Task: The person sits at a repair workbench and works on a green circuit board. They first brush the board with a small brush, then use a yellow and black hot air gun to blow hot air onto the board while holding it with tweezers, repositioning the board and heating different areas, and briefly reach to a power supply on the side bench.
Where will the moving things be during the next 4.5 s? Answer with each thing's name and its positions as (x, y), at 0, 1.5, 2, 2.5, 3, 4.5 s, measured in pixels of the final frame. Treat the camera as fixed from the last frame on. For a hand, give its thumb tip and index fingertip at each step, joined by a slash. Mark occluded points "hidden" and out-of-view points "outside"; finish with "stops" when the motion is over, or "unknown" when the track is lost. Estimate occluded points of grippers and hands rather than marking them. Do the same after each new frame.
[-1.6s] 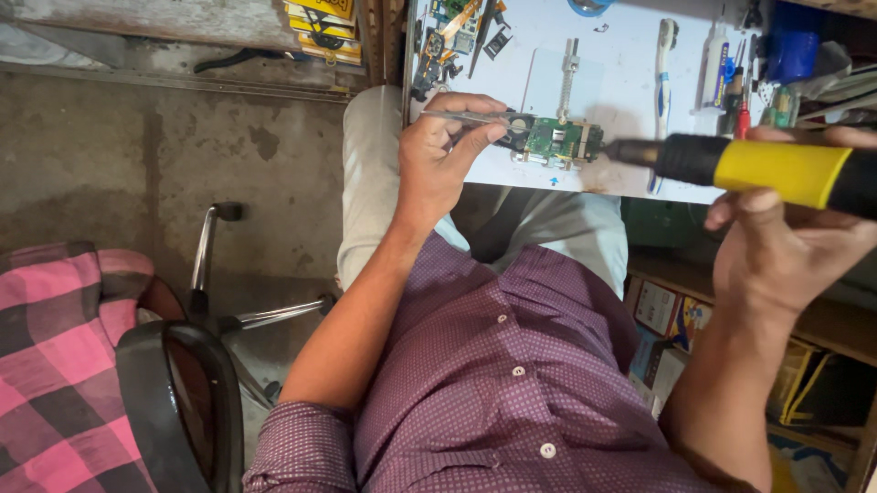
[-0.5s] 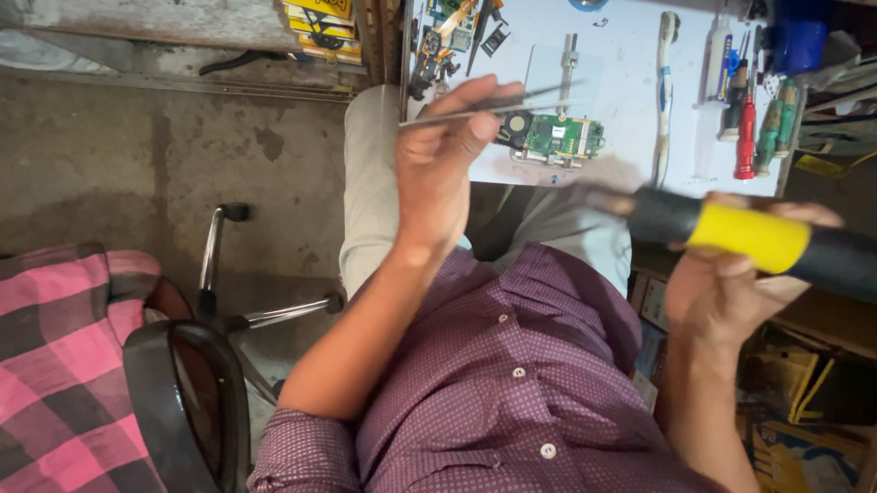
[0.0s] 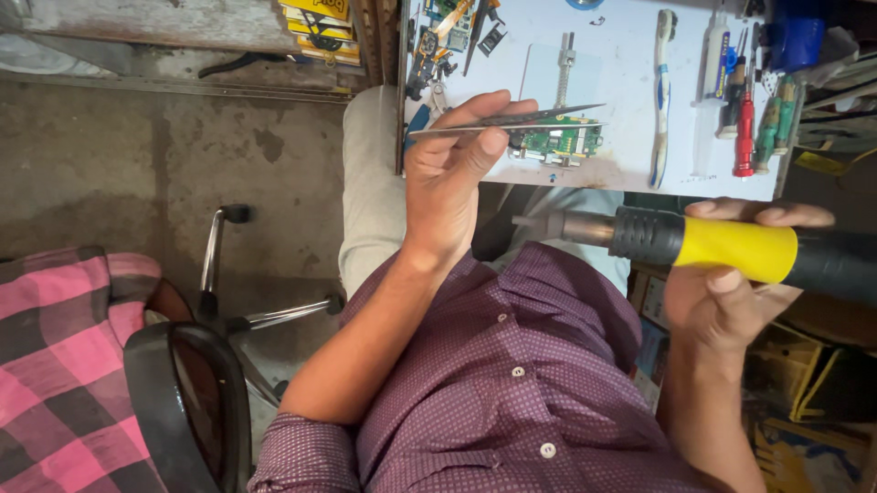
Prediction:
yellow and black hot air gun: (737, 251) (749, 222) (767, 213) (820, 188) hidden (729, 266)
metal tweezers: (504, 123) (457, 105) (475, 114) (474, 111) (468, 108) (502, 140)
left hand: (501, 139)/(505, 105) (444, 118)/(447, 83) (467, 126)/(470, 92) (464, 125)/(466, 90) (457, 121)/(460, 85) (496, 151)/(499, 118)
right hand: (718, 268)/(773, 226) (767, 227)/(775, 200) (782, 225)/(779, 209) (842, 248)/(850, 214) (861, 295)/outside (709, 281)/(763, 238)

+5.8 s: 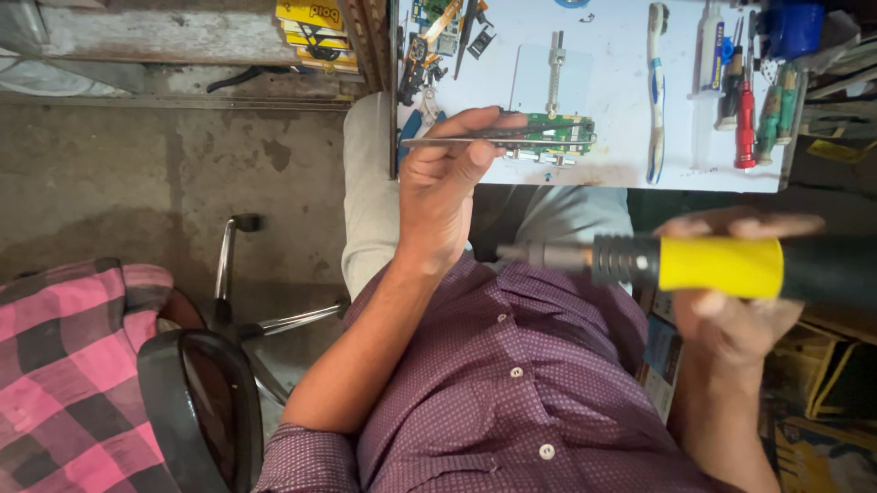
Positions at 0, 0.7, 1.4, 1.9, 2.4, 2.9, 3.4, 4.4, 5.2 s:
yellow and black hot air gun: (721, 266) (771, 246) (775, 157) (718, 122) (683, 106) (676, 107) (673, 103) (683, 102) (700, 137)
metal tweezers: (493, 138) (462, 124) (473, 115) (458, 112) (453, 110) (452, 112) (453, 111) (455, 112) (458, 129)
left hand: (485, 148)/(492, 111) (461, 135)/(461, 105) (483, 125)/(479, 107) (471, 121)/(465, 103) (467, 120)/(461, 99) (464, 121)/(459, 99) (465, 121)/(459, 98) (469, 120)/(463, 102) (468, 133)/(460, 111)
right hand: (703, 292)/(762, 232) (761, 258)/(798, 222) (757, 176)/(810, 136) (684, 138)/(742, 97) (633, 118)/(685, 80) (623, 119)/(671, 83) (622, 117)/(678, 79) (635, 115)/(690, 86) (638, 152)/(676, 122)

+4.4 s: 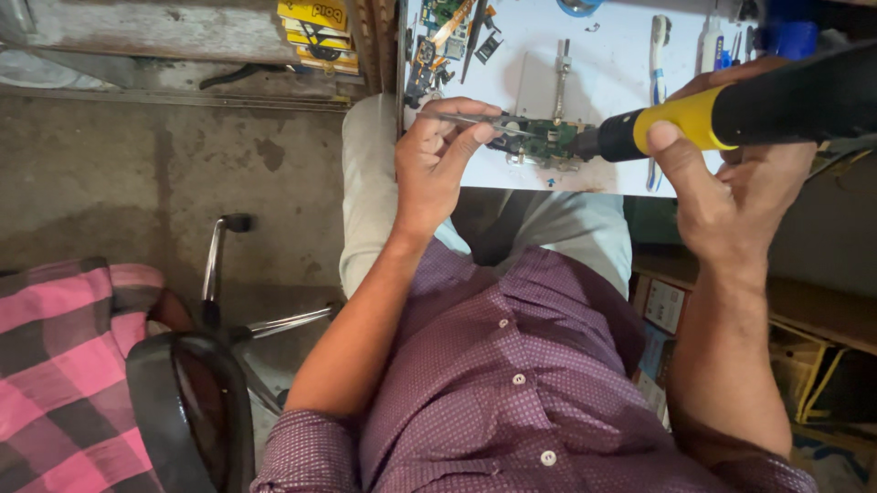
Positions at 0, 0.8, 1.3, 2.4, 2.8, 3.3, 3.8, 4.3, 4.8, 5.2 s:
yellow and black hot air gun: (706, 120) (722, 154) (736, 160) (746, 157) (755, 151) (748, 146) (755, 149) (764, 153) stops
metal tweezers: (473, 120) (473, 137) (478, 145) (474, 152) stops
left hand: (486, 129)/(480, 111) (484, 142)/(477, 120) (487, 150)/(482, 130) (491, 160)/(486, 139) (491, 160)/(488, 140) (492, 159)/(485, 142) (491, 161)/(486, 143) (486, 158)/(481, 139) (492, 163)/(487, 146) (484, 159)/(482, 142)
right hand: (658, 131)/(712, 105) (661, 167)/(699, 139) (664, 176)/(700, 158) (665, 178)/(696, 156) (676, 169)/(705, 148) (677, 163)/(707, 142) (681, 164)/(715, 134) (695, 166)/(730, 137) (699, 168)/(736, 136) (702, 167)/(743, 132)

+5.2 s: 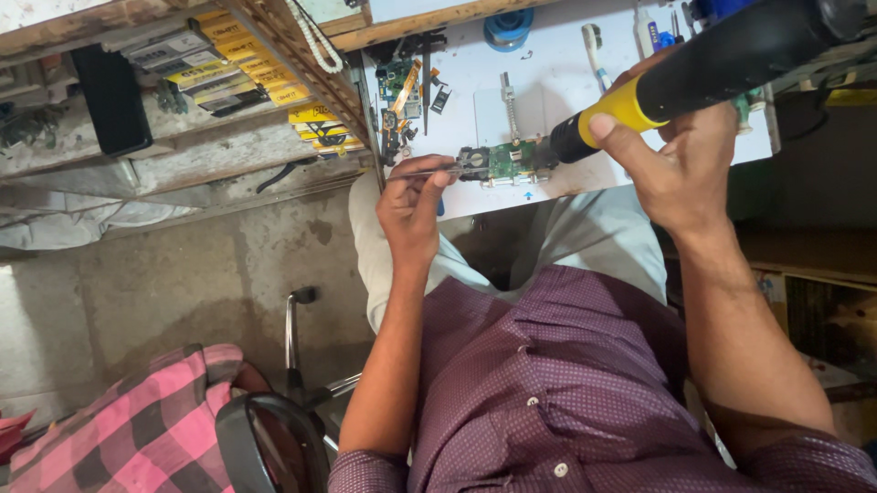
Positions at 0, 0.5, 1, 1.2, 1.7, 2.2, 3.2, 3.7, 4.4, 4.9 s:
yellow and black hot air gun: (658, 93) (659, 90) (661, 95) (661, 96) (673, 94) (678, 93) (686, 96) (690, 99) stops
metal tweezers: (432, 173) (429, 171) (412, 164) (425, 139) hidden hidden hidden hidden (484, 139) (480, 139)
left hand: (443, 175)/(438, 162) (438, 174)/(434, 160) (403, 155)/(421, 153) (434, 153)/(439, 144) (466, 182)/(486, 136) (477, 180)/(485, 134) (479, 179)/(479, 143) (487, 181)/(481, 148) (488, 175)/(485, 136) (488, 179)/(487, 136)
right hand: (600, 124)/(628, 81) (603, 120)/(627, 82) (602, 122)/(625, 87) (603, 124)/(625, 89) (615, 122)/(641, 84) (620, 120)/(648, 81) (628, 121)/(661, 83) (633, 122)/(664, 87) (633, 121)/(663, 86) (636, 127)/(671, 89)

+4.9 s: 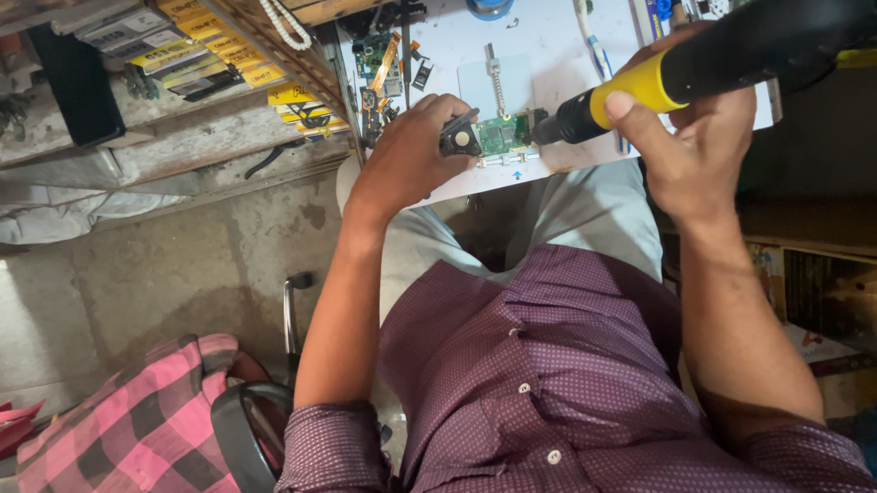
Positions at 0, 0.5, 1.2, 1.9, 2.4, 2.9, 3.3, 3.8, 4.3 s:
yellow and black hot air gun: (674, 77) (676, 98) (670, 101) (666, 92) (677, 91) stops
metal tweezers: (460, 120) (460, 123) (431, 138) (383, 138) (455, 133) (463, 129) (463, 127) (468, 120) (465, 111)
left hand: (470, 163)/(467, 117) (472, 169)/(470, 110) (424, 123)/(431, 112) (382, 119)/(384, 108) (464, 165)/(455, 126) (462, 163)/(463, 122) (466, 154)/(467, 109) (476, 150)/(468, 113) (478, 143)/(464, 113)
right hand: (620, 104)/(657, 61) (620, 120)/(652, 81) (614, 119)/(657, 80) (619, 109)/(660, 68) (629, 107)/(673, 66) stops

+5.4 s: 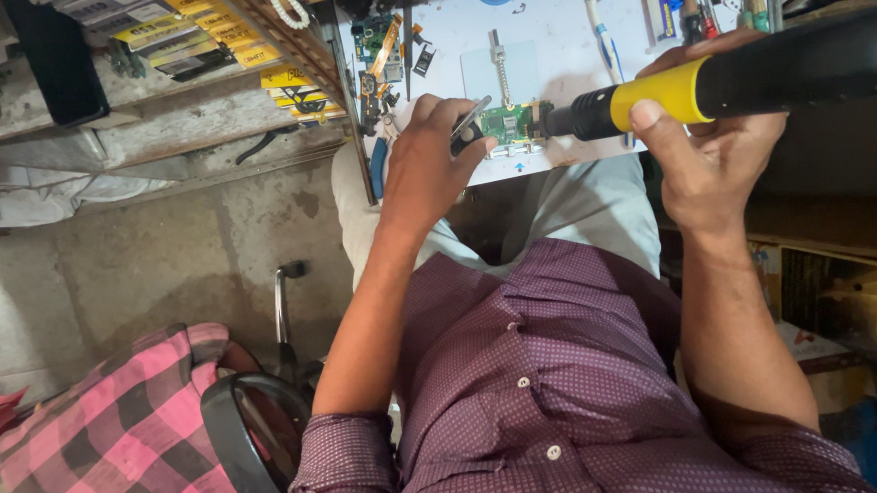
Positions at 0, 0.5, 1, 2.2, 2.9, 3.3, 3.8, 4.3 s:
yellow and black hot air gun: (693, 92) (688, 90) (653, 82) (616, 82) (618, 83) (612, 87) (617, 89) (631, 86)
metal tweezers: (470, 115) (433, 101) (408, 157) (423, 141) (419, 151) stops
left hand: (490, 142)/(471, 110) (439, 117)/(447, 97) (385, 147)/(390, 129) (452, 145)/(433, 132) (450, 151)/(439, 139) (448, 149)/(433, 139) (443, 148)/(427, 138) (441, 148)/(428, 139)
right hand: (641, 108)/(686, 69) (637, 109)/(682, 65) (603, 104)/(647, 61) (570, 105)/(611, 64) (572, 103)/(612, 63) (568, 110)/(608, 65) (571, 109)/(611, 67) (584, 105)/(624, 67)

